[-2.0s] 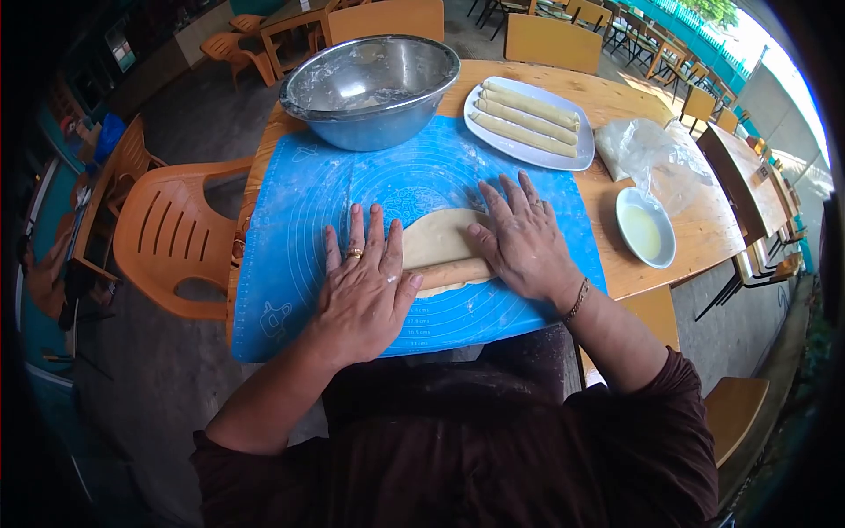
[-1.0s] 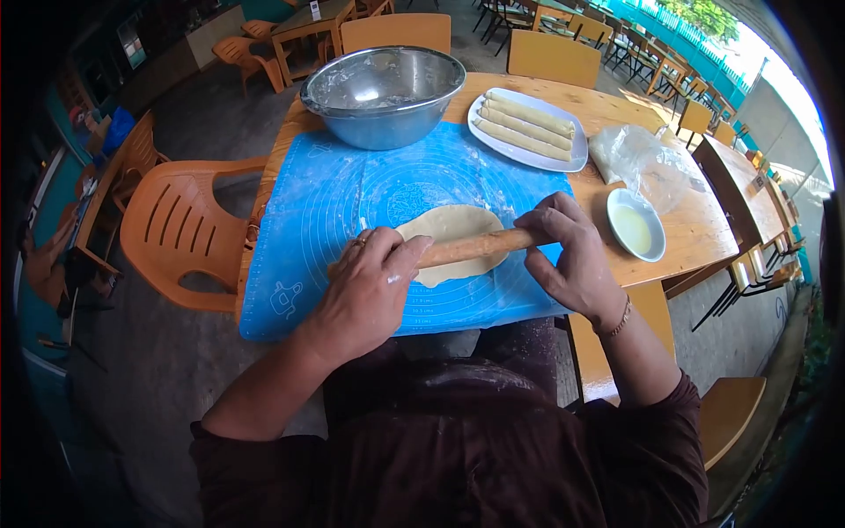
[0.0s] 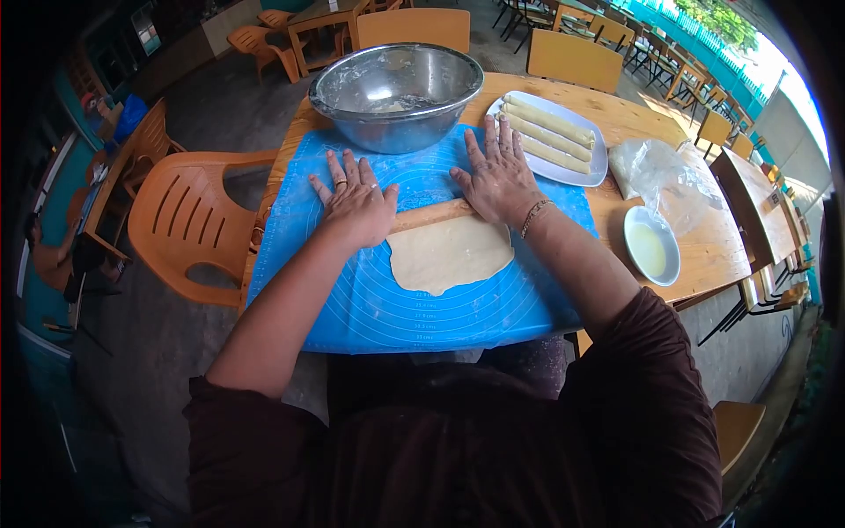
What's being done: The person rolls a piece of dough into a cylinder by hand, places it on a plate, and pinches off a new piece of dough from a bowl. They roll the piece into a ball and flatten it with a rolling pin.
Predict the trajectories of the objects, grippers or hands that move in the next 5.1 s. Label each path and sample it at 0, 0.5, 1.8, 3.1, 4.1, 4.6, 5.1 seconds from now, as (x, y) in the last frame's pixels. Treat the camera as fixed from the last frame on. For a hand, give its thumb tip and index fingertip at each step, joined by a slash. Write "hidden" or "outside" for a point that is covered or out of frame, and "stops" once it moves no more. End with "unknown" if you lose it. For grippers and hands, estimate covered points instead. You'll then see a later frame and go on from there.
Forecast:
wooden rolling pin: (429, 214) (432, 219) (418, 189) (444, 236) (438, 294) (449, 284) (453, 247)
left hand: (391, 184)/(355, 160) (396, 191)/(360, 163) (375, 207)/(366, 195) (416, 219)/(384, 178) (415, 338)/(398, 273) (384, 301)/(396, 272) (404, 219)/(391, 197)
right hand: (455, 167)/(471, 130) (456, 175)/(474, 134) (465, 135)/(470, 137) (472, 199)/(486, 168) (495, 331)/(523, 261) (538, 287)/(526, 267) (518, 200)/(523, 209)

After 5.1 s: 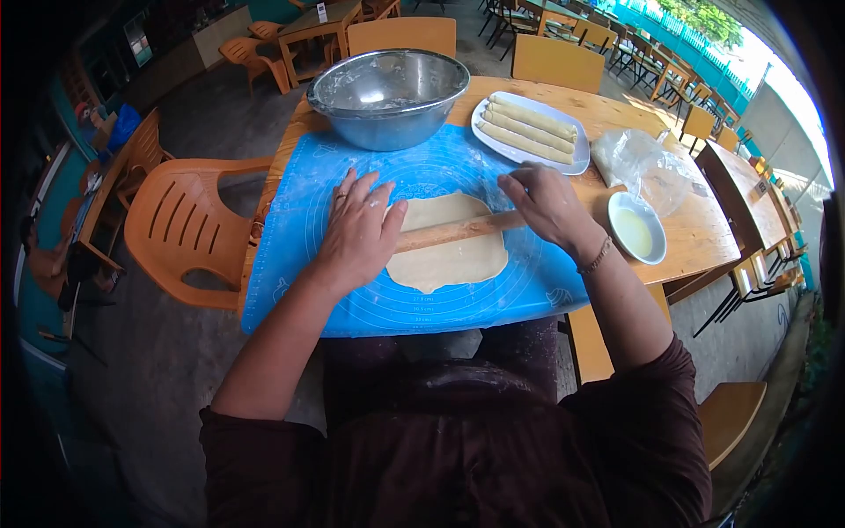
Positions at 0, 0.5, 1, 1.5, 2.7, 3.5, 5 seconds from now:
wooden rolling pin: (446, 232) (441, 243) (443, 266) (436, 287) (441, 255) (446, 208) (438, 229)
left hand: (399, 206)/(386, 188) (418, 211)/(386, 178) (426, 249)/(407, 199) (430, 290)/(407, 228) (414, 271)/(410, 223) (404, 182)/(376, 166) (417, 242)/(389, 195)
right hand: (505, 186)/(511, 196) (453, 192)/(477, 170) unknown

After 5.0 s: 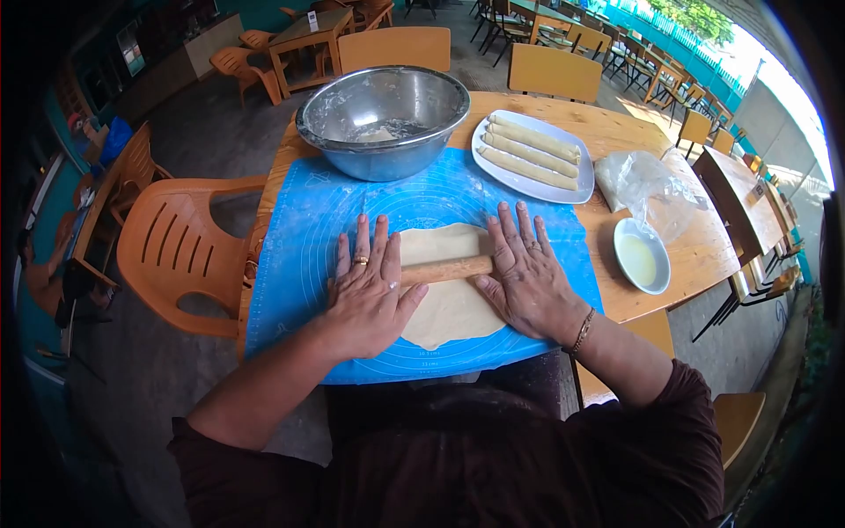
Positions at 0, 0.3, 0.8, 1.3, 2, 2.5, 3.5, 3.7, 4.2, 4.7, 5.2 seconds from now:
wooden rolling pin: (441, 271) (429, 235) (436, 254) (414, 237) (416, 259) (417, 267) (389, 338) (384, 352) (406, 361) (422, 282) (437, 284)
left hand: (420, 286)/(388, 234) (395, 209)/(353, 187) (402, 252)/(368, 214) (375, 257)/(368, 233) (378, 234)/(374, 216) (388, 224)/(354, 199) (346, 341)/(330, 293) (343, 358)/(333, 316) (358, 366)/(349, 349) (383, 276)/(366, 249) (417, 257)/(382, 221)
right hand: (481, 277)/(498, 219) (452, 195)/(474, 153) (465, 244)/(487, 191) (469, 201)/(475, 181) (463, 243)/(478, 240) (432, 227)/(446, 179) (413, 358)/(425, 283) (417, 380)/(421, 306) (505, 337)/(477, 310) (484, 247)/(465, 230) (454, 226)/(463, 207)

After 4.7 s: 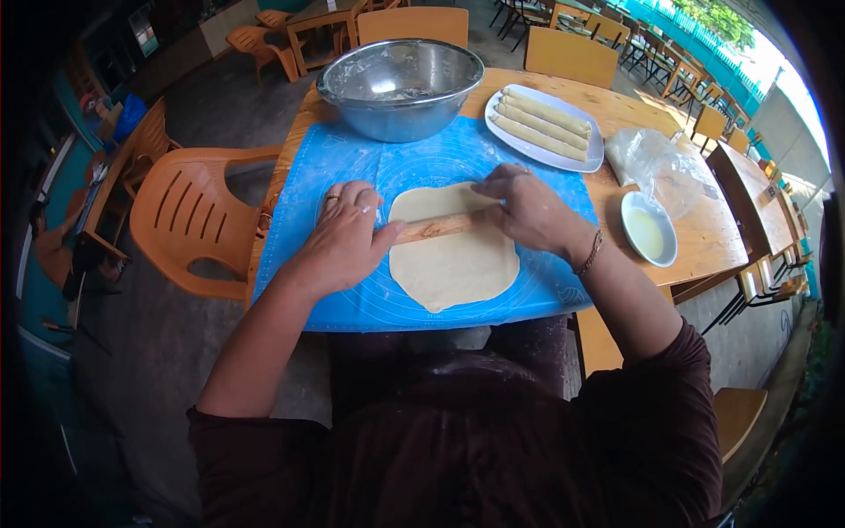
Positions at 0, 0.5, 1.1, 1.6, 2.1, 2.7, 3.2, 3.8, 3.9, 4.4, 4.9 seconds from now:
wooden rolling pin: (430, 228) (446, 236) (441, 267) (444, 299) (452, 309) (553, 198) (540, 171) (534, 167) stops
flat sheet of dough: (452, 247) (452, 247) (452, 247) (452, 247) (452, 247) (452, 247) (454, 253) (448, 269) (442, 266) (457, 224) (442, 230)
left hand: (393, 225)/(378, 201) (428, 211)/(396, 178) (427, 267)/(411, 213) (412, 319)/(421, 267) (403, 318)/(421, 294) (473, 204)/(462, 173) (477, 210)/(469, 202) (427, 235)/(431, 228) (412, 236)/(417, 228) (402, 162)/(406, 165) (435, 245)/(423, 193)
right hand: (493, 203)/(475, 187) (464, 184)/(474, 168) (469, 254)/(490, 197) (476, 319)/(494, 249) (531, 321)/(510, 283) (600, 259)/(594, 234) (559, 216)/(566, 189) (480, 278)/(480, 273) (484, 278)/(482, 273) (473, 164)/(486, 171) (543, 183)/(546, 167)

